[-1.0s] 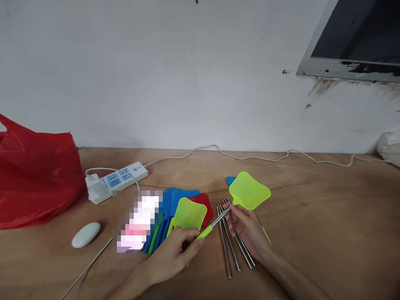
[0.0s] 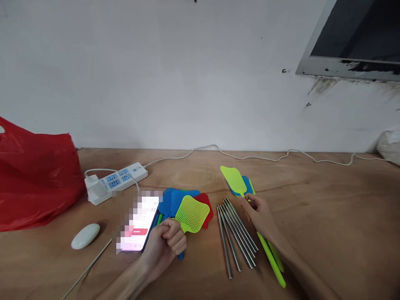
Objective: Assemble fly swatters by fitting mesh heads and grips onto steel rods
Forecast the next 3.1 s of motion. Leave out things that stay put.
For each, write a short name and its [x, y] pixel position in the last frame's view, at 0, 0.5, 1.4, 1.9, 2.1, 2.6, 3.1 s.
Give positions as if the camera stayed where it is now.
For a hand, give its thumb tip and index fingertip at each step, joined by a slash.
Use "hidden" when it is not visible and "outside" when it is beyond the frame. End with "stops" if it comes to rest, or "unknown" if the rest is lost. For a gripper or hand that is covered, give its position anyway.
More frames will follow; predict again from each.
left hand: [179, 232]/[162, 238] [188, 234]/[175, 241] [184, 234]/[185, 242] [185, 221]/[185, 224] [185, 222]/[185, 225] [168, 237]/[164, 239] [171, 240]/[167, 247]
right hand: [238, 196]/[244, 209] [238, 201]/[243, 209] [237, 207]/[240, 212] [239, 214]/[241, 216] [240, 214]/[243, 217] [241, 214]/[245, 219] [243, 209]/[247, 217]

